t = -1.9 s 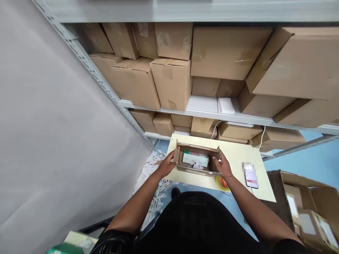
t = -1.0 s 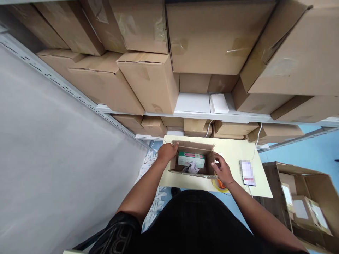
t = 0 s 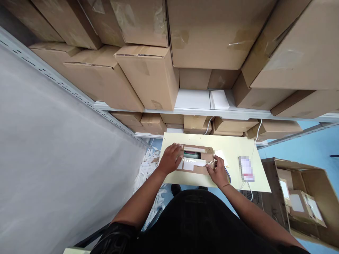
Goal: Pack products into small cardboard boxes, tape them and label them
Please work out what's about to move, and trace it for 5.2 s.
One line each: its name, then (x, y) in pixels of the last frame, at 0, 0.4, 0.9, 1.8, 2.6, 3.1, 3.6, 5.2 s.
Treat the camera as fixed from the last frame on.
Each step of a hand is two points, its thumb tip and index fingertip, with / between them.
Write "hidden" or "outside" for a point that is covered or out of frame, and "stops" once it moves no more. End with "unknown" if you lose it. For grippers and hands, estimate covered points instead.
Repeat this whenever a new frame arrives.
small cardboard box: (193, 159) (192, 159) (193, 159) (191, 161) (187, 164) (192, 161) (192, 160) (194, 158)
tape dispenser with yellow roll: (224, 176) (222, 175) (222, 175) (211, 161) (193, 161) (187, 159) (187, 162) (221, 162)
left hand: (183, 158)/(183, 149) (184, 163)/(188, 157) (183, 162)/(189, 158) (183, 151)/(184, 155) (160, 151)/(159, 160) (171, 154)/(171, 161) (173, 155)/(174, 160) (183, 160)/(182, 148)
right hand: (207, 164)/(213, 155) (227, 176)/(230, 171) (228, 175)/(229, 174) (217, 162)/(215, 147) (204, 162)/(197, 147) (202, 161)/(195, 149) (201, 163)/(194, 152) (227, 166)/(219, 155)

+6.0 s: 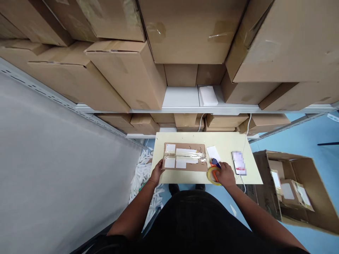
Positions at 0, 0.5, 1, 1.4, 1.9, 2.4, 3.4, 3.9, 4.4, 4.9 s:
tape dispenser with yellow roll: (215, 172) (213, 173) (213, 173) (214, 172) (222, 173) (240, 175) (218, 192) (211, 189) (204, 170) (203, 160)
right hand: (216, 172)/(217, 164) (203, 168)/(203, 164) unknown

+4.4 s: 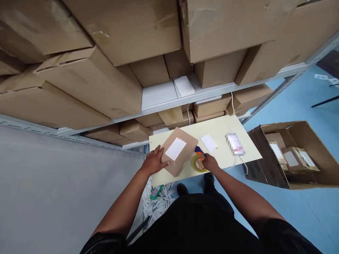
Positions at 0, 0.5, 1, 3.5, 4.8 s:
small cardboard box: (176, 151) (176, 151) (177, 148) (172, 155) (171, 156)
tape dispenser with yellow roll: (199, 160) (197, 151) (199, 166) (210, 181) (209, 155)
left hand: (169, 163)/(164, 148) (176, 170)/(168, 154) (188, 174)/(181, 158) (184, 167)/(181, 150) (159, 169)/(152, 162)
right hand: (204, 161)/(204, 157) (204, 156)/(203, 150) (204, 167)/(203, 161) (213, 178)/(205, 170) (213, 154)/(212, 149)

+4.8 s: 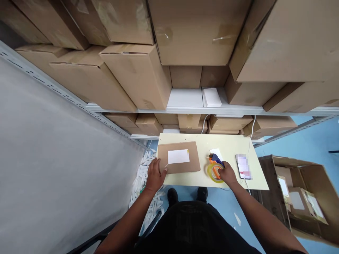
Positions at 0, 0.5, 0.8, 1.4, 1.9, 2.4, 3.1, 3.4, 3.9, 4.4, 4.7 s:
tape dispenser with yellow roll: (215, 169) (196, 106) (192, 103) (185, 96) stops
left hand: (166, 168)/(161, 158) (164, 170)/(159, 159) (163, 170)/(159, 158) (156, 169)/(162, 166) (160, 166)/(162, 159) (216, 175)/(214, 173) (219, 163)/(218, 162) (218, 161)/(217, 162) (220, 161)/(219, 163) stops
right hand: (220, 169)/(220, 164) (198, 107)/(201, 104) unknown

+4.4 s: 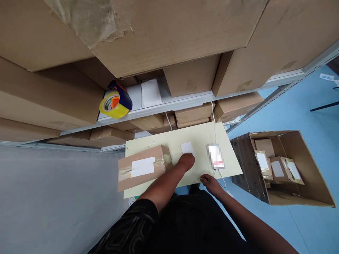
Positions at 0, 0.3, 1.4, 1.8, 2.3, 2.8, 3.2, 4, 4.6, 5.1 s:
white shipping label with yellow corner: (187, 149) (187, 149) (177, 141) (164, 137) (129, 192) (96, 222) (95, 231) (117, 216) (121, 202) (121, 196)
left hand: (191, 160)/(191, 161) (190, 159)/(191, 159) (171, 141)/(171, 138) (154, 140)/(150, 146) (86, 223)/(106, 211) outside outside outside (83, 249)/(84, 251) (83, 239)/(85, 242)
right hand: (201, 179)/(200, 180) (201, 177)/(199, 178) (189, 155)/(190, 144) (180, 156)/(187, 142) (128, 195)/(122, 187) outside/(85, 224) outside/(83, 238) (87, 248)/(103, 225) (96, 224)/(110, 207) (96, 216)/(111, 198)

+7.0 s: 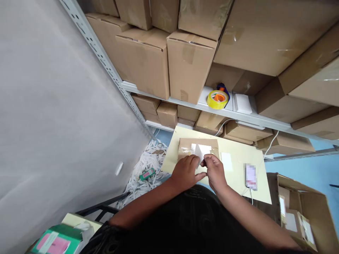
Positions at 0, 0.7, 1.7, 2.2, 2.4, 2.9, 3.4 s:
small cardboard box: (199, 150) (199, 150) (199, 149) (226, 140) (268, 162) outside outside
white shipping label with yellow corner: (200, 154) (205, 151) (202, 149) (230, 142) (274, 164) outside outside
left hand: (203, 172)/(200, 164) (196, 148)/(193, 153) (184, 154)/(184, 151) unknown
right hand: (205, 156)/(203, 160) (215, 152)/(216, 158) (220, 150)/(216, 150) (260, 163)/(255, 156) (314, 198)/(300, 185) outside outside

